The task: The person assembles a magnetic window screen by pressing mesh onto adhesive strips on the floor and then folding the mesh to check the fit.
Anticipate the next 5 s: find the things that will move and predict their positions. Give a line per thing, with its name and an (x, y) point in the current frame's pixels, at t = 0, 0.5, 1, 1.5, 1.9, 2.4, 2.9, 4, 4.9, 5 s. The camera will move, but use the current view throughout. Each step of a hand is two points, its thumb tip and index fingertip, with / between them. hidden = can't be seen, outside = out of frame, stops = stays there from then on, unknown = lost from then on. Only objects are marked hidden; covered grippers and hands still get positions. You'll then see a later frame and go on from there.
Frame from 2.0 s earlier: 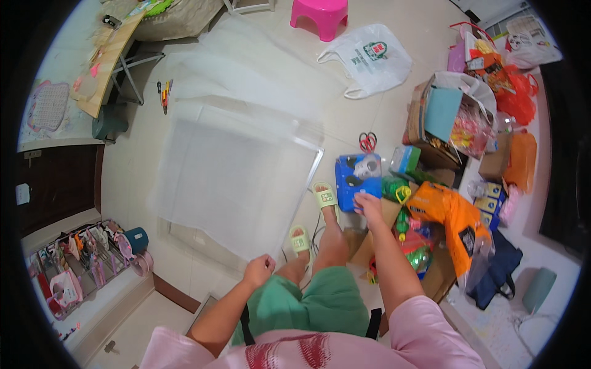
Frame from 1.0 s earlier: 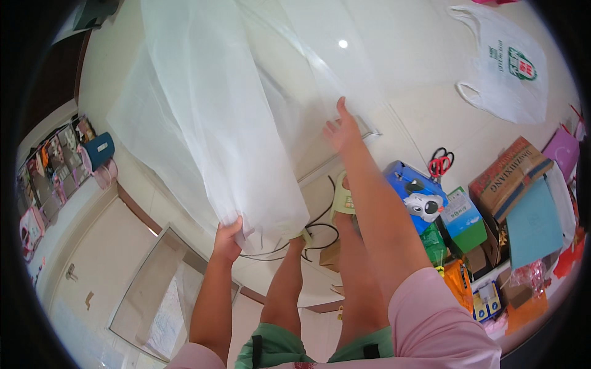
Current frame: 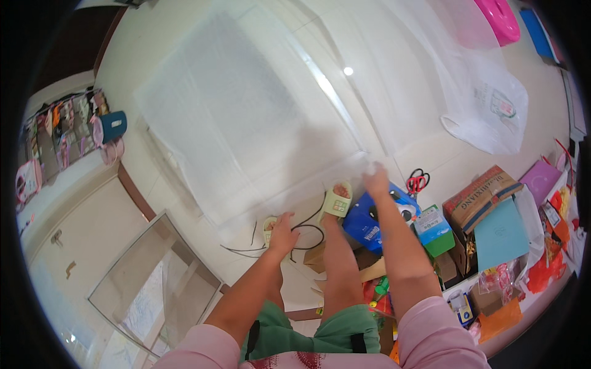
cut white mesh sheet: (245, 125) (245, 125) (245, 125) (245, 125) (245, 125) (239, 134) (232, 133) (225, 150) (217, 127) (214, 128)
left hand: (298, 228)/(296, 214) (242, 262)/(245, 263) (182, 258)/(184, 257) (198, 238)/(201, 237) (191, 185)/(193, 184) (192, 167)/(194, 165) (175, 152)/(177, 152) (159, 156)/(160, 151) (179, 192)/(182, 187) (173, 192)/(175, 186)
right hand: (366, 174)/(378, 163) (320, 200)/(321, 194) (273, 238)/(278, 231) (222, 243)/(225, 242) (189, 187)/(189, 176) (199, 175)/(204, 163) (195, 182)/(193, 172) (243, 212)/(247, 217) (234, 194)/(235, 192) (235, 192)/(235, 191)

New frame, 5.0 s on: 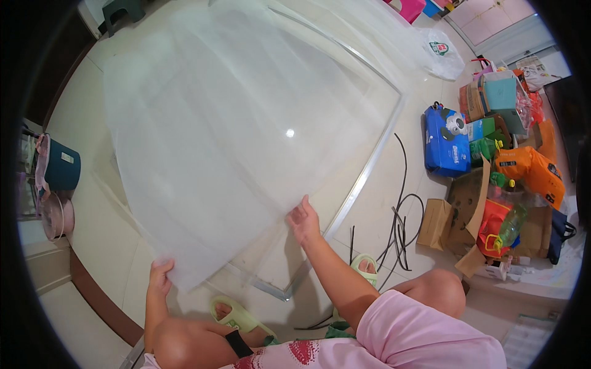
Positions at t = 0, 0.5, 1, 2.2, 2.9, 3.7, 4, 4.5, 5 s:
cut white mesh sheet: (231, 134) (225, 137) (231, 139) (237, 136) (248, 121) (270, 116) (269, 112) (282, 104) (295, 98)
left hand: (173, 260)/(174, 252) (169, 279)/(167, 274) (170, 293)/(179, 304) (212, 281)/(198, 267) (284, 234)/(282, 227) (293, 196)/(294, 200) (284, 200)/(284, 204) (301, 191)/(304, 196) (305, 183)/(302, 184)
right hand: (305, 196)/(300, 202) (293, 203)/(292, 205) (362, 151)/(356, 156) (379, 136)/(378, 138) (411, 120)/(407, 119) (393, 123)/(393, 124) (387, 117)/(388, 118) (410, 89)/(411, 92) (400, 84)/(403, 85)

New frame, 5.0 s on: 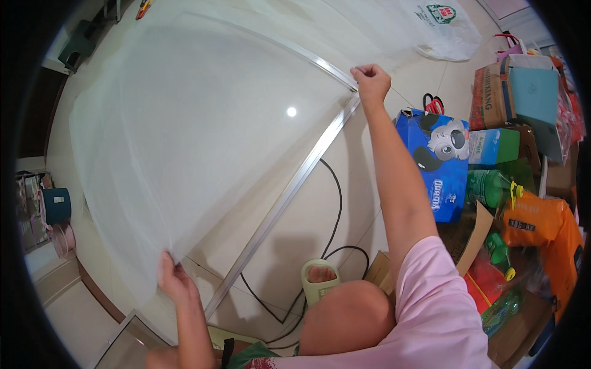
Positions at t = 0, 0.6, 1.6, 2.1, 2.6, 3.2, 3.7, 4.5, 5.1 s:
cut white mesh sheet: (194, 129) (209, 157) (212, 129) (203, 134) (204, 123) (159, 98) (197, 143) (181, 189) (148, 217)
left hand: (171, 252)/(174, 250) (257, 249)/(261, 248) (226, 215)/(231, 215) (240, 208)/(251, 204) (227, 198)/(230, 192) (184, 242)/(176, 233) (261, 255)/(255, 248) (167, 265)/(179, 259) (165, 296)/(169, 297)
right hand: (352, 75)/(357, 76) (362, 89)/(371, 89) (364, 85)/(363, 88) (359, 81)/(358, 83) (373, 65)/(372, 73) (335, 26)/(343, 33) (363, 85)/(362, 89) (191, 229)/(175, 210) (184, 302)/(162, 292)

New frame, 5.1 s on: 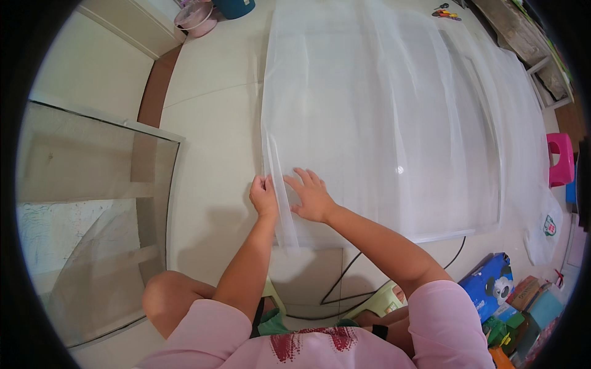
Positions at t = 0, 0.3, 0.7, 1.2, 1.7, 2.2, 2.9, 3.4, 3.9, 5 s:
cut white mesh sheet: (374, 129) (379, 136) (403, 142) (450, 157) (454, 156) (434, 139) (436, 144) (417, 132) (420, 139) (430, 145)
left hand: (269, 175)/(269, 180) (260, 178)/(259, 183) (370, 193)/(382, 180) (435, 239)/(452, 226) (426, 254)/(444, 233) (395, 228)/(413, 215) (401, 232)/(411, 218) (403, 234)/(410, 218) (401, 228)/(414, 213) (399, 248)/(416, 223)
right hand: (296, 205)/(290, 174) (342, 204)/(340, 181) (449, 225)/(450, 224) (506, 229)/(493, 220) (519, 221)/(518, 218) (488, 221)/(485, 221) (479, 208)/(471, 218) (451, 196)/(450, 190) (466, 207)/(463, 209) (483, 224)/(481, 224)

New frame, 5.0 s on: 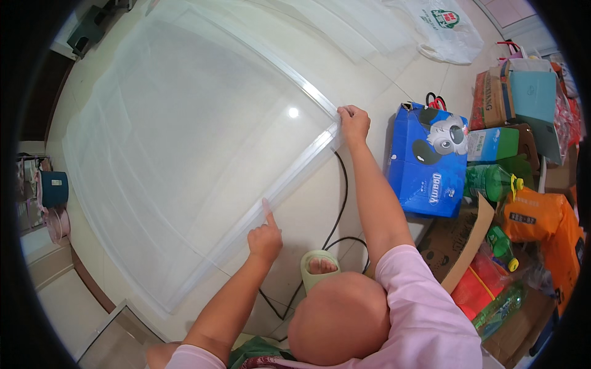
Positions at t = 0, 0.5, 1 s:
left hand: (279, 232)/(262, 203) (279, 225)/(263, 201) (272, 216)/(273, 211)

